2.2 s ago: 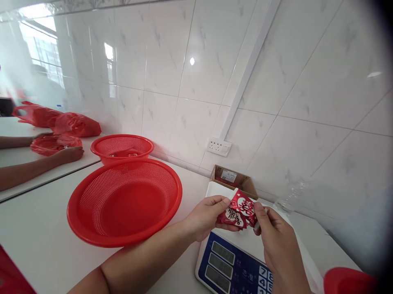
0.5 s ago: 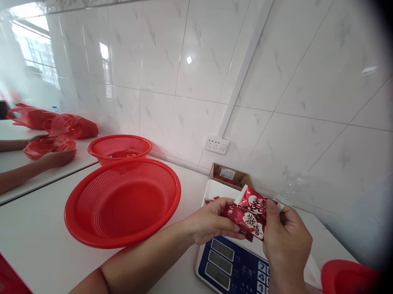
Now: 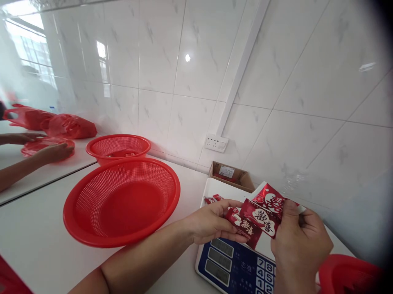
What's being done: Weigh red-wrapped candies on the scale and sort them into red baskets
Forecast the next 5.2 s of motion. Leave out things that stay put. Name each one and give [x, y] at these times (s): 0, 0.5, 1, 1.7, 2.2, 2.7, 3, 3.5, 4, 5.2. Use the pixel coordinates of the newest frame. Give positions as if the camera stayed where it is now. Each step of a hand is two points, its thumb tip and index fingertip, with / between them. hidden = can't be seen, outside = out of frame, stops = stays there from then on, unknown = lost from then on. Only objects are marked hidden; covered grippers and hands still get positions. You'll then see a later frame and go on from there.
red candy packet with white ends: [272, 200] [281, 202] [280, 204] [269, 202] [254, 200] [235, 198] [219, 190] [214, 185] [214, 185] [234, 194]
dark red candy with white label: [261, 218] [268, 220] [266, 224] [256, 223] [240, 216] [229, 215] [217, 204] [212, 199] [213, 199] [232, 209]
dark red candy with white label: [244, 226] [237, 223] [215, 220] [222, 218] [227, 227] [218, 226] [212, 215] [209, 212] [213, 212] [232, 223]
left hand: [242, 237]/[247, 209] [229, 224]/[236, 216] [226, 209]/[236, 202] [228, 205]/[223, 183] [224, 195]/[219, 184] [228, 194]/[228, 194] [213, 183]/[213, 187] [207, 179]/[207, 184] [207, 179]/[208, 183] [229, 194]/[230, 201]
right hand: [287, 200]/[283, 204] [296, 201]/[291, 212] [292, 200]/[287, 211] [279, 198]/[275, 208] [270, 200]/[262, 211] [246, 195]/[242, 200] [229, 196]/[224, 196] [212, 201]/[216, 192] [220, 197]/[219, 191] [240, 194]/[238, 209]

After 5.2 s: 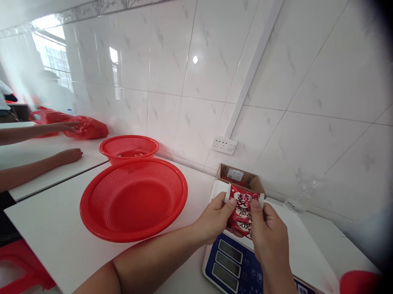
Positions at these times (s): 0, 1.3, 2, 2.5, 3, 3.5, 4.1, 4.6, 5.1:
red candy packet with white ends: [244, 198] [253, 213] [255, 222] [258, 231] [258, 231] [256, 219] hidden hidden hidden
dark red candy with white label: [243, 213] [232, 230] [197, 279] [272, 265] [390, 244] outside outside [329, 227] [283, 212]
dark red candy with white label: [242, 227] [225, 245] outside hidden hidden hidden hidden hidden hidden
bunch of red and white candies: hidden [246, 216] [246, 216] [246, 216] [246, 216] [259, 213] [252, 199] [205, 196] [157, 192]
left hand: [240, 197]/[240, 204] [237, 217]/[230, 217] [203, 267]/[195, 261] [184, 247]/[186, 236] [242, 231]/[228, 200] [277, 240]/[262, 208] [261, 203]/[253, 199] [184, 185]/[179, 173] [168, 237]/[185, 213]
right hand: [251, 198]/[249, 214] [269, 213]/[264, 207] [236, 218]/[232, 194] [176, 278]/[159, 230] [370, 226]/[387, 205] [374, 230]/outside [389, 232]/outside unknown

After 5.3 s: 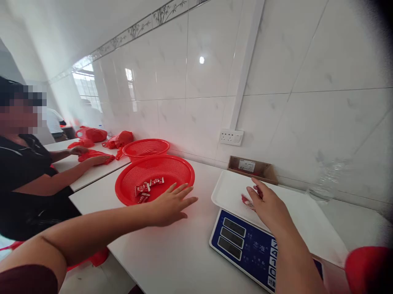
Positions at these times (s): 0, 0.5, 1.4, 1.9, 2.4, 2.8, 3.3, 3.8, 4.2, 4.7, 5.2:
dark red candy with white label: [257, 192] [268, 200] stops
left hand: [186, 216]/[197, 200] outside outside outside outside outside outside outside outside outside outside
right hand: [252, 187]/[253, 180] [261, 198]/[273, 178] outside unknown

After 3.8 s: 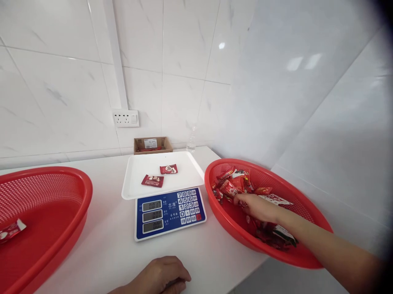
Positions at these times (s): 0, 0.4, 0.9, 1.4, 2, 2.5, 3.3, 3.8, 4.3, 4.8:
white and green packet: [277, 232] [277, 232] [277, 232] [277, 232] [277, 232] [277, 232] [275, 228] [269, 227] [217, 213] [94, 182]
red candy with round white logo: hidden hidden hidden hidden [187, 181] [170, 194] [163, 191] [163, 194] [157, 188] [102, 167]
bunch of shiny red candies: hidden [261, 189] [262, 184] [260, 187] [185, 217] [162, 201] [147, 198] [146, 201] [143, 198] [97, 182]
left hand: [183, 285]/[192, 285] [183, 284]/[192, 284] [184, 285]/[191, 284] [187, 284]/[193, 285] [184, 207]/[189, 187] [167, 197]/[172, 185] [161, 198]/[165, 192] [162, 200]/[167, 196] [157, 190]/[162, 192] [106, 173]/[124, 164]

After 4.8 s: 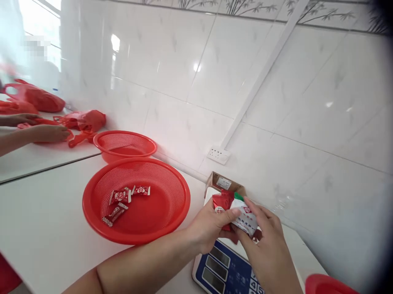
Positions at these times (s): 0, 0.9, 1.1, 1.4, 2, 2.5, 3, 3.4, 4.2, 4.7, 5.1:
white and green packet: [244, 216] [240, 214] [241, 215] [242, 216] [282, 235] [249, 247] [265, 247] [262, 252] [257, 252] [264, 259] [261, 251]
red candy with round white logo: [228, 197] [222, 198] [223, 197] [224, 198] [233, 209] [234, 207] [244, 213] [239, 218] [237, 221] [244, 226] [241, 221]
bunch of shiny red candies: [219, 205] [216, 205] [216, 206] [216, 205] [222, 215] [222, 214] [218, 211] [219, 210] [217, 207] [219, 216] [216, 208]
left hand: [241, 209]/[239, 204] [233, 205]/[230, 203] [233, 206]/[229, 203] [233, 205]/[228, 202] [233, 208]/[235, 212] [233, 206]/[235, 211] [230, 203]/[231, 207] [238, 213]/[234, 213] [237, 209]/[228, 210] [232, 215]/[233, 217] [234, 207]/[230, 208]
right hand: [240, 221]/[244, 198] [243, 213]/[239, 211] [244, 215]/[240, 212] [243, 212]/[240, 209] [292, 224]/[289, 224] [237, 216]/[231, 217] [252, 217]/[250, 223] [247, 221]/[243, 228] [243, 223]/[239, 226] [248, 227]/[240, 212] [246, 220]/[242, 227]

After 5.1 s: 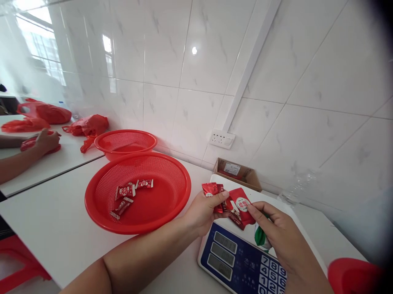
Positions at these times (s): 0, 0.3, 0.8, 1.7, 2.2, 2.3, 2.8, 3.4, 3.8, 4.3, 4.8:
white and green packet: [262, 237] [259, 239] [257, 233] [250, 230] [253, 229] [253, 229] [252, 229] [253, 228] [252, 230] [291, 237] [276, 234]
red candy with round white logo: [242, 206] [237, 206] [248, 202] [237, 195] [239, 195] [239, 195] [238, 195] [238, 195] [237, 195] [281, 201] [256, 226]
left hand: [230, 192]/[229, 194] [231, 194]/[225, 194] [239, 201]/[235, 201] [228, 192]/[224, 192] [228, 193]/[223, 191] [228, 192]/[222, 192] [229, 193]/[224, 192] [229, 192]/[224, 192] [230, 192]/[226, 193] [224, 188]/[217, 189] [227, 191]/[221, 192]
right hand: [246, 205]/[244, 213] [242, 206]/[240, 213] [247, 201]/[245, 195] [243, 198]/[242, 200] [244, 198]/[244, 199] [244, 198]/[244, 199] [242, 197]/[241, 199] [244, 198]/[243, 199] [242, 198]/[242, 200] [292, 206]/[290, 209] [274, 205]/[280, 206]

